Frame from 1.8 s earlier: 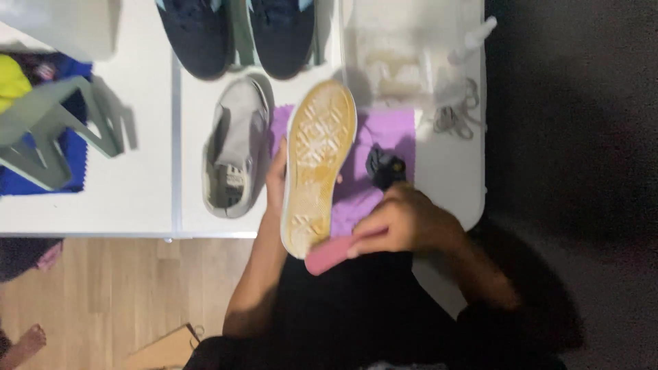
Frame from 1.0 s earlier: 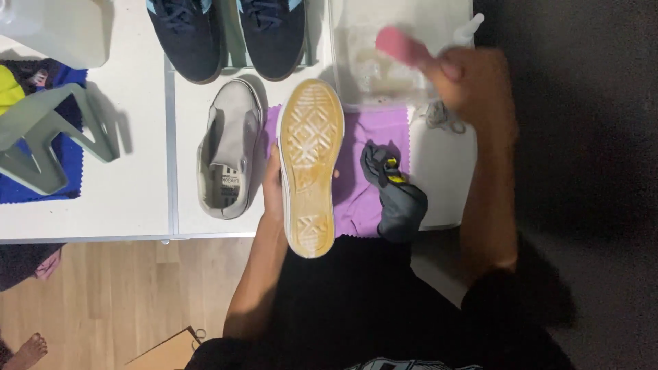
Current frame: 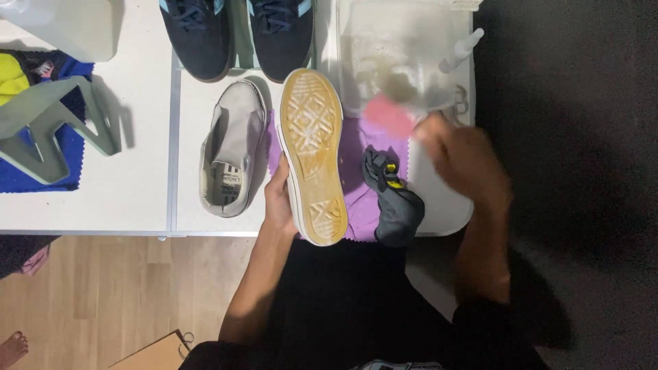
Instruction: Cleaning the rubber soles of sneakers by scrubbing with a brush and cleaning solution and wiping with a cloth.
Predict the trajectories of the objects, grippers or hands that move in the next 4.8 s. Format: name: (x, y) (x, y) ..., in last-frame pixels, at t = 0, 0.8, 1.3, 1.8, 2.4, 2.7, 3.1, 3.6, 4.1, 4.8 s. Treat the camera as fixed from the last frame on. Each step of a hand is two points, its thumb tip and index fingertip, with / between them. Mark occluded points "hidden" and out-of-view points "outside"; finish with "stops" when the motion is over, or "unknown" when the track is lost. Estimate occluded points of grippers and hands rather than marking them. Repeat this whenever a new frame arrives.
white sneaker with gum rubber sole: (314, 157) (312, 170) (309, 157) (313, 167) (321, 173) (329, 180) (331, 186) (332, 186) (332, 178) (290, 128)
pink scrub brush: (399, 122) (362, 159) (347, 219) (352, 248) (376, 152) (359, 161) (362, 125) (381, 111) (360, 169) (423, 75)
left hand: (285, 155)/(316, 144) (282, 163)/(315, 156) (280, 159)/(314, 152) (281, 160)/(319, 155) (293, 171)/(330, 164) (299, 186)/(324, 176) (308, 190)/(332, 177) (310, 193)/(334, 177) (306, 180)/(333, 172) (267, 131)/(292, 100)
right hand: (419, 127)/(424, 144) (363, 193)/(372, 193) (355, 225)/(384, 228) (366, 233)/(387, 231) (385, 169)/(402, 179) (366, 157)/(403, 171) (369, 160)/(378, 162) (389, 135)/(402, 149) (366, 165)/(394, 183) (427, 79)/(443, 75)

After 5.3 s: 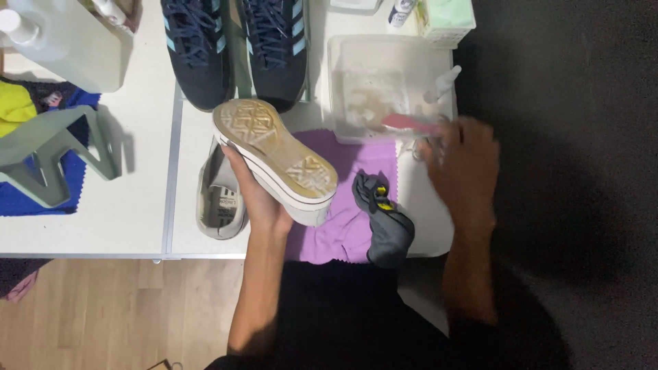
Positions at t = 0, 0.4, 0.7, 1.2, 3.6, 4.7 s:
white sneaker with gum rubber sole: (276, 161) (280, 156) (296, 168) (285, 169) (309, 181) (325, 203)
grey and yellow microfiber cloth: (385, 218) (382, 216) (384, 220) (361, 211) (340, 221) (343, 256)
left hand: (219, 140)/(262, 115) (230, 143)/(264, 122) (276, 150)/(298, 140) (271, 174)/(283, 149) (278, 169)/(321, 157) (311, 200)/(325, 194)
right hand: (410, 139)/(426, 132) (396, 210)/(398, 191) (386, 216)/(400, 188) (385, 184)/(384, 173) (344, 256)/(343, 235) (315, 206)/(306, 202)

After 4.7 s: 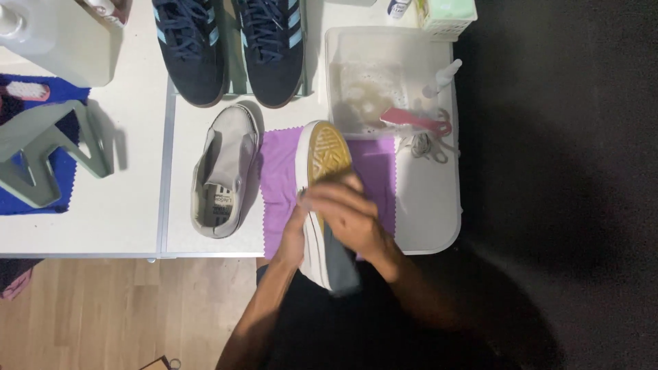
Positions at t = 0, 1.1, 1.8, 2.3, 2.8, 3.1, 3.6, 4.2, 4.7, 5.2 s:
white sneaker with gum rubber sole: (322, 200) (321, 203) (331, 221) (330, 214) (327, 219) (325, 222) (329, 221) (301, 188) (318, 198) (323, 202)
grey and yellow microfiber cloth: (340, 259) (316, 215) (325, 180) (352, 165) (339, 171) (362, 170) (366, 196) (341, 211) (357, 206) (346, 192)
left hand: (307, 198)/(321, 192) (287, 179)/(319, 189) (302, 200)/(323, 184) (310, 204)/(323, 181) (306, 208)/(324, 189) (300, 210)/(324, 185) (301, 209)/(322, 187) (266, 171)/(290, 144) (288, 180)/(308, 156) (305, 194)/(323, 172)
right hand: (311, 205)/(303, 201) (308, 221)/(307, 205) (319, 166)/(318, 155) (339, 148)/(341, 141) (327, 166)/(322, 155) (345, 153)/(339, 142) (362, 186)/(350, 179) (333, 208)/(326, 189) (339, 183)/(332, 172) (333, 168)/(330, 157)

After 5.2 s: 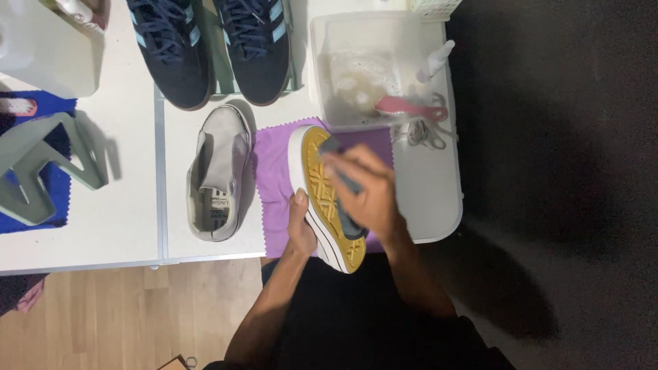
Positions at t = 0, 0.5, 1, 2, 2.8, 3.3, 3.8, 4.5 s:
white sneaker with gum rubber sole: (323, 200) (334, 213) (309, 203) (317, 199) (308, 188) (318, 197) (318, 203) (343, 215)
grey and yellow microfiber cloth: (344, 190) (375, 181) (339, 216) (335, 217) (341, 201) (344, 202) (338, 237) (374, 192)
left hand: (303, 194)/(321, 169) (318, 200)/(328, 172) (272, 173)/(304, 155) (292, 159)/(314, 147) (263, 158)/(296, 139) (288, 163)/(314, 148) (286, 180)/(315, 163) (336, 199)/(350, 182)
right hand: (329, 166)/(325, 155) (368, 149)/(362, 137) (337, 220)/(323, 205) (324, 199)/(309, 182) (335, 210)/(328, 193) (323, 218)/(317, 203) (323, 241)/(319, 235) (357, 178)/(352, 172)

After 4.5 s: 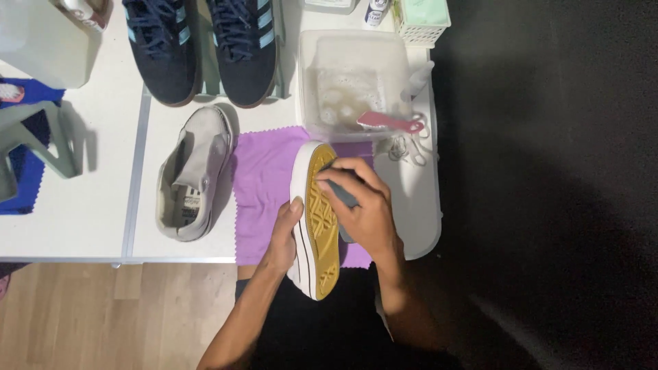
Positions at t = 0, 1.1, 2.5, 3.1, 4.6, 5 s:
white sneaker with gum rubber sole: (314, 220) (276, 193) (265, 186) stops
grey and yellow microfiber cloth: (341, 193) (381, 196) (354, 199) (354, 214) (339, 180) (376, 179)
left hand: (305, 200)/(324, 188) (244, 159)/(276, 165) (296, 178)/(304, 146) (299, 212)/(293, 155) (252, 165)/(248, 175) (292, 182)/(302, 166)
right hand: (325, 179)/(320, 172) (424, 178)/(416, 165) (420, 190)/(422, 165) (416, 205)/(411, 179) (460, 177)/(449, 182) (435, 176)/(435, 176)

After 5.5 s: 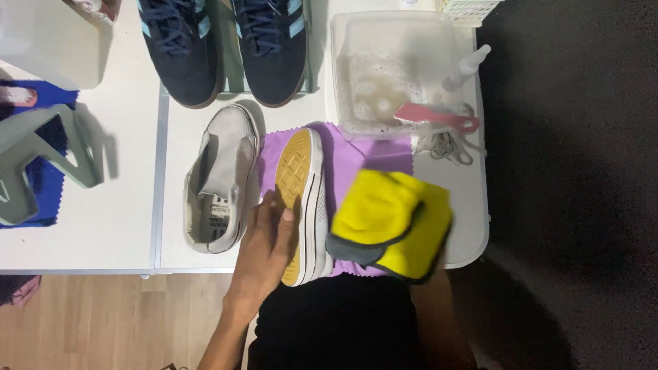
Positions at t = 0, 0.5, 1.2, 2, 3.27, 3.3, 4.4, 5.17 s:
white sneaker with gum rubber sole: (302, 208) (322, 204) (312, 238) (340, 230) (337, 225) (337, 225) (341, 224) (333, 220)
grey and yellow microfiber cloth: (393, 224) (357, 225) (378, 251) (353, 179) (351, 196) (351, 191) (351, 187) (375, 208)
left hand: (291, 205)/(273, 188) (310, 191)/(298, 176) (278, 192)/(312, 178) (312, 191)/(342, 178) (310, 179)/(332, 172) (310, 179)/(332, 173) (312, 174)/(335, 171) (301, 170)/(328, 161)
right hand: (416, 194)/(415, 184) (364, 229)/(363, 209) (381, 242)/(382, 210) (351, 186)/(342, 163) (343, 212)/(331, 197) (344, 211)/(332, 196) (347, 197)/(331, 190) (377, 202)/(364, 182)

